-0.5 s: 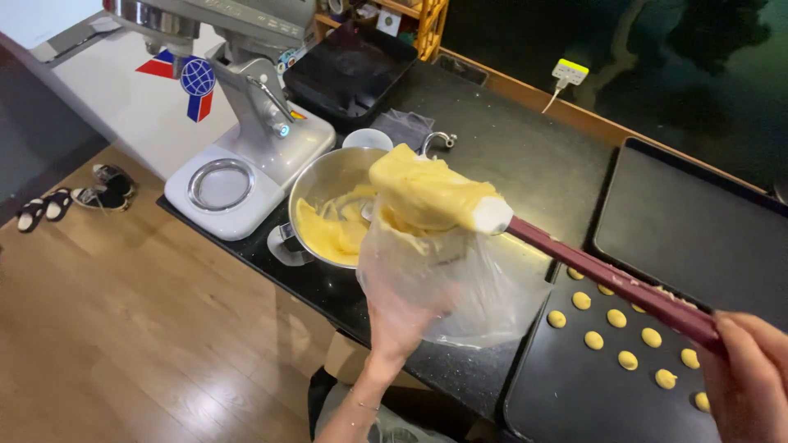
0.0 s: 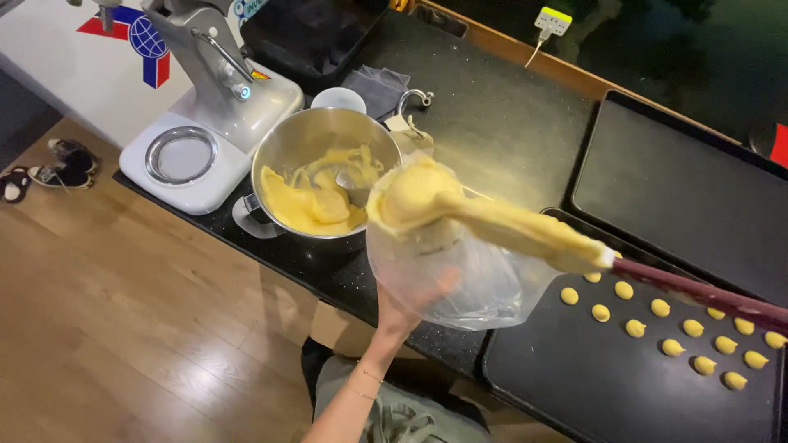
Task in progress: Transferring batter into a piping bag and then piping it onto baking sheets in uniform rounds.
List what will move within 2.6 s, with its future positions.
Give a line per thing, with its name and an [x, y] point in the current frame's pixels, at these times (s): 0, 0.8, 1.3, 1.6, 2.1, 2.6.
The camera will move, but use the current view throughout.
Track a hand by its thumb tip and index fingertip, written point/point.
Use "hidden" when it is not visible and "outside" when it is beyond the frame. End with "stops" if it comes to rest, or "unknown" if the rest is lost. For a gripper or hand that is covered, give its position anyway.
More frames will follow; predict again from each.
maroon-handled spatula: [525, 228] [460, 188] [450, 176] [450, 176] [450, 176] hidden
clear piping bag with batter: [446, 249] [471, 293] [457, 293] [462, 288] [500, 266] [522, 202]
clear plastic cup: [421, 249] [456, 296] [444, 295] [464, 294] stops
left hand: [459, 272]/[422, 222] [458, 300]/[439, 249] [434, 303]/[428, 267] [415, 262]/[439, 257] [417, 253]/[429, 249] [498, 255]/[504, 191]

